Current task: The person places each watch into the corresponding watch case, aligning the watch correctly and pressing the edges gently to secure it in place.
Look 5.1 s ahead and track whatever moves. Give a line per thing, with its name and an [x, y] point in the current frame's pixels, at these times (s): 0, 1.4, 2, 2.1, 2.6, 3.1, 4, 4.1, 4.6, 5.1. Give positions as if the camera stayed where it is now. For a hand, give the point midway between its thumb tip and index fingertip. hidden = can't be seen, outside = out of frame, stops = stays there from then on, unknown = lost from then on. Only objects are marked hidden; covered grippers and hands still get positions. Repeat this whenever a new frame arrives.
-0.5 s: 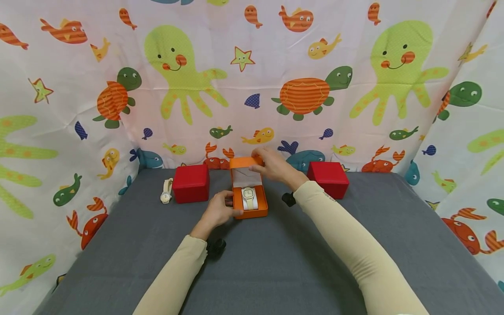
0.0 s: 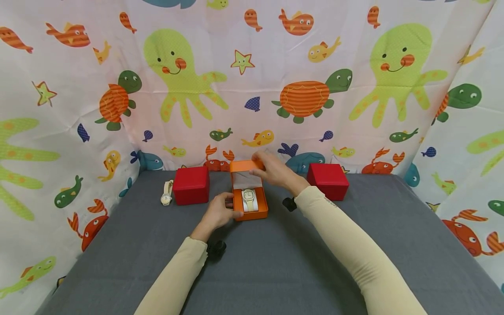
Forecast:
orange watch box: [248, 192] [249, 200] [249, 199] [249, 199] [249, 200] [250, 200] [250, 200] [249, 199] [252, 191] [259, 184]
left hand: [241, 203] [239, 205] [240, 204] [240, 204] [240, 205] [240, 204] [238, 201] [238, 201] [242, 191] [250, 183]
right hand: [253, 167] [255, 199] [256, 201] [256, 202] [257, 204] [260, 200] [266, 200] [266, 200] [268, 192] [274, 183]

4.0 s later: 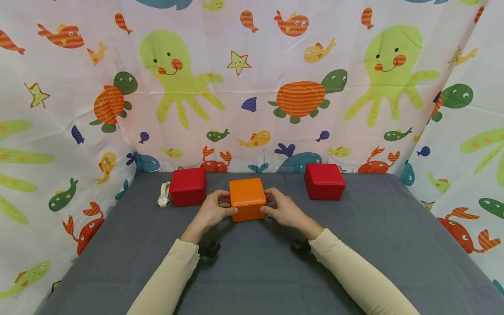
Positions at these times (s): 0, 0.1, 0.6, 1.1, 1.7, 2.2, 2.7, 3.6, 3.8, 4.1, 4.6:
orange watch box: [247, 199] [247, 199] [250, 191] [257, 184] [261, 178] stops
left hand: [236, 201] [236, 201] [240, 191] [247, 183] [251, 178] [251, 181] [245, 193] [215, 196] [206, 194] [191, 190] [183, 186]
right hand: [264, 200] [264, 199] [265, 192] [271, 183] [275, 178] [276, 181] [275, 191] [237, 191] [229, 190] [220, 187] [212, 187]

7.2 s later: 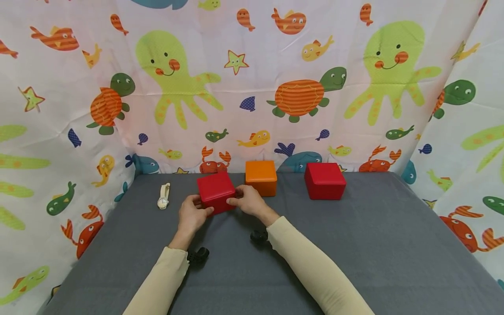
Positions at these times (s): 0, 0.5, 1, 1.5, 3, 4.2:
right hand: [232, 195] [232, 195] [232, 191] [227, 190] [223, 185] [223, 159]

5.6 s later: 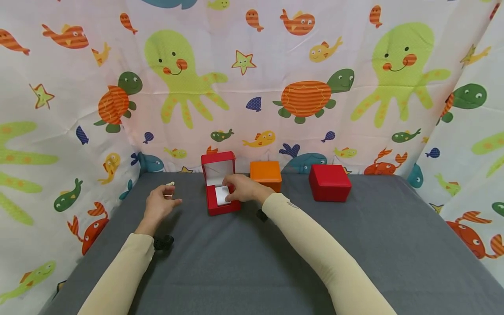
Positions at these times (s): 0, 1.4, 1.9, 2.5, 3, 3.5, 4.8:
watch with cream strap: [169, 191] [168, 195] [171, 197] [180, 196] [205, 193] [228, 198] [242, 201]
white watch cushion: [222, 195] [222, 195] [222, 194] [222, 193] [229, 203] [239, 204] [250, 200]
left hand: [181, 193] [171, 197] [175, 198] [183, 194] [205, 191] [229, 196] [245, 200]
right hand: [226, 192] [223, 196] [224, 195] [223, 195] [232, 200] [243, 201] [253, 199]

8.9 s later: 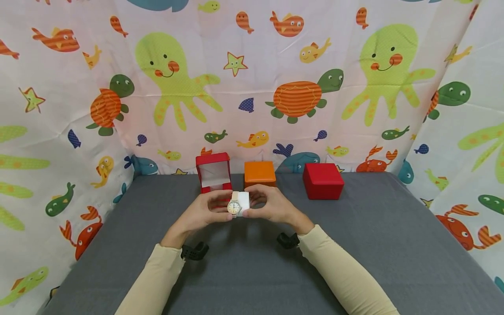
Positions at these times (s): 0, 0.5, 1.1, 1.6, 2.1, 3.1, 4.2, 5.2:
watch with cream strap: [234, 207] [235, 204] [237, 202] [237, 202] [237, 203] [233, 201] [235, 201] [222, 193]
white watch cushion: [242, 203] [242, 202] [242, 201] [242, 202] [241, 201] [235, 206] [236, 204] [223, 195]
left hand: [235, 204] [237, 202] [238, 199] [240, 202] [241, 202] [239, 200] [237, 204] [225, 196]
right hand: [247, 202] [246, 202] [247, 199] [244, 201] [243, 201] [239, 205] [241, 203] [227, 194]

